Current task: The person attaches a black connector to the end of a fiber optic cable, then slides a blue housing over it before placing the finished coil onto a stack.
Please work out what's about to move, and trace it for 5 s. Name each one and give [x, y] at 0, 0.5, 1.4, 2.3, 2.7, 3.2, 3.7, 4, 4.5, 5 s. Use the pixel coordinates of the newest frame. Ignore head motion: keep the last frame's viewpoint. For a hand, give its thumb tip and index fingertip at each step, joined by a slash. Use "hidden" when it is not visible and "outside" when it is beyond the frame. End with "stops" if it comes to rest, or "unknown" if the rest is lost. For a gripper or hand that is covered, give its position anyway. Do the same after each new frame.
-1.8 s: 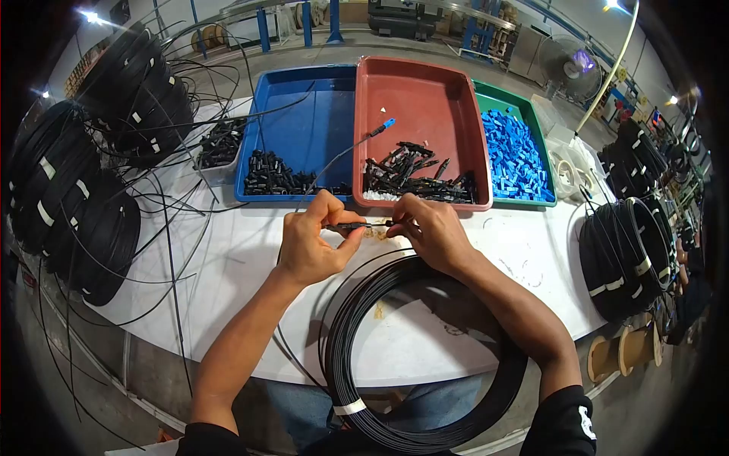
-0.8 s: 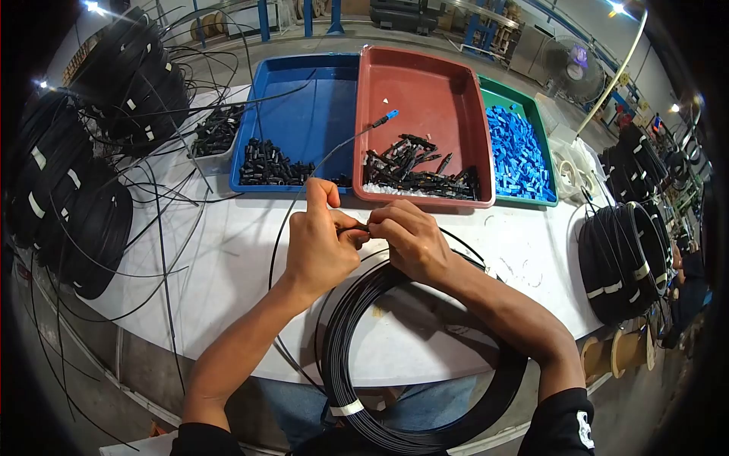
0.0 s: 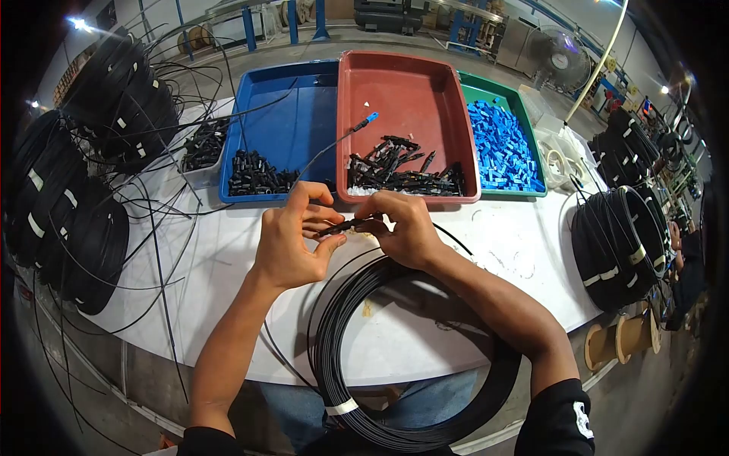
black fiber connector: [338, 228] [338, 225] [335, 233] [340, 231] [341, 236] [335, 229] [341, 249] [339, 248] [340, 244] [348, 248]
left hand: [344, 237]/[326, 202] [337, 230]/[325, 194] [323, 230]/[318, 215] [321, 226]/[319, 211] [324, 228]/[321, 220] [313, 207]/[321, 207] [327, 270]/[326, 264] [334, 263]/[339, 261] [334, 258]/[331, 260] [337, 266]/[332, 251]
right hand: [364, 224]/[362, 216] [369, 224]/[365, 215] [358, 232]/[349, 227] [348, 239]/[351, 224] [358, 234]/[349, 224] [366, 224]/[361, 219] [367, 245]/[356, 248] [366, 246]/[351, 241] [358, 246]/[350, 233] [362, 250]/[351, 239]

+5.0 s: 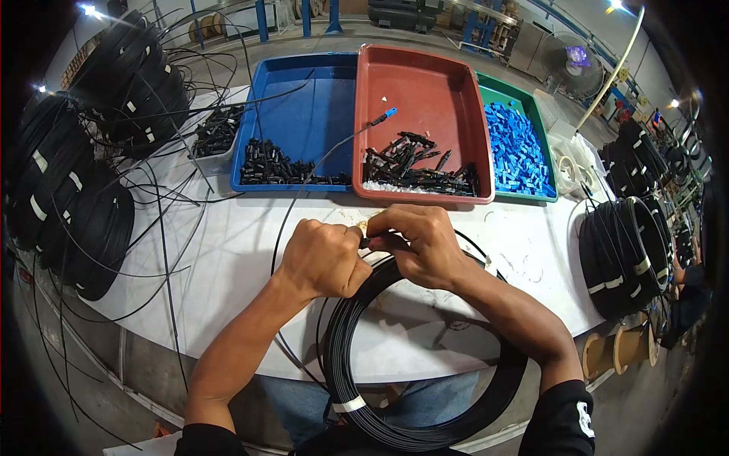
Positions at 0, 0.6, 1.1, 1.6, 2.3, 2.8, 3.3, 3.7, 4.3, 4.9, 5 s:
black fiber connector: [364, 243] [361, 243] [362, 247] [360, 245] [364, 244] [367, 248] [353, 229] [349, 220] [337, 228] [340, 241] [340, 241]
left hand: [353, 261]/[347, 246] [347, 257]/[352, 243] [360, 261]/[366, 252] [347, 255]/[347, 267] [358, 256]/[347, 255] [360, 263]/[355, 256] [329, 209]/[344, 208] [306, 202]/[308, 175] [283, 189]/[286, 170] [418, 140]/[437, 140] [427, 133]/[440, 134]
right hand: [379, 246]/[369, 234] [378, 244]/[368, 229] [385, 248]/[370, 235] [385, 245]/[373, 240] [380, 243]/[371, 228] [384, 248]/[375, 237] [382, 224]/[370, 218] [373, 222]/[370, 212] [377, 237]/[346, 225] [370, 248]/[345, 236] [368, 249]/[347, 236]

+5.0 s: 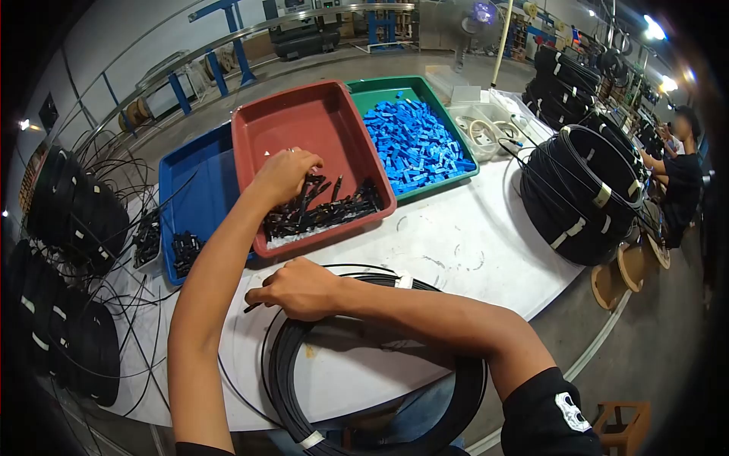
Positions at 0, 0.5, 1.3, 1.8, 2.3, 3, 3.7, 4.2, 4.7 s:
coiled black fiber optic cable: [377, 372] [378, 374] [360, 388] [347, 390] [348, 391] [350, 391] [352, 387] [363, 380] [375, 375]
black fiber connector: [252, 307] [254, 303] [244, 292] [244, 291] [243, 291] [244, 295] [248, 299] [245, 299] [244, 306]
tiny white cap: hidden hidden [222, 287] [227, 299] [229, 297] [230, 301] [236, 305] hidden hidden
left hand: [304, 172]/[318, 167] [304, 171]/[314, 165] [216, 292]/[188, 276] [226, 300]/[196, 283] [229, 300]/[195, 284] [230, 302]/[192, 281] [235, 308]/[203, 292] [236, 308]/[210, 285] [227, 311]/[212, 288]
right hand: [278, 305]/[257, 300] [280, 304]/[257, 298] [282, 291]/[246, 290] [283, 292]/[241, 292] [282, 292]/[243, 291] [282, 296]/[243, 294] [272, 290]/[258, 284] [282, 297]/[257, 291] [278, 305]/[251, 301]

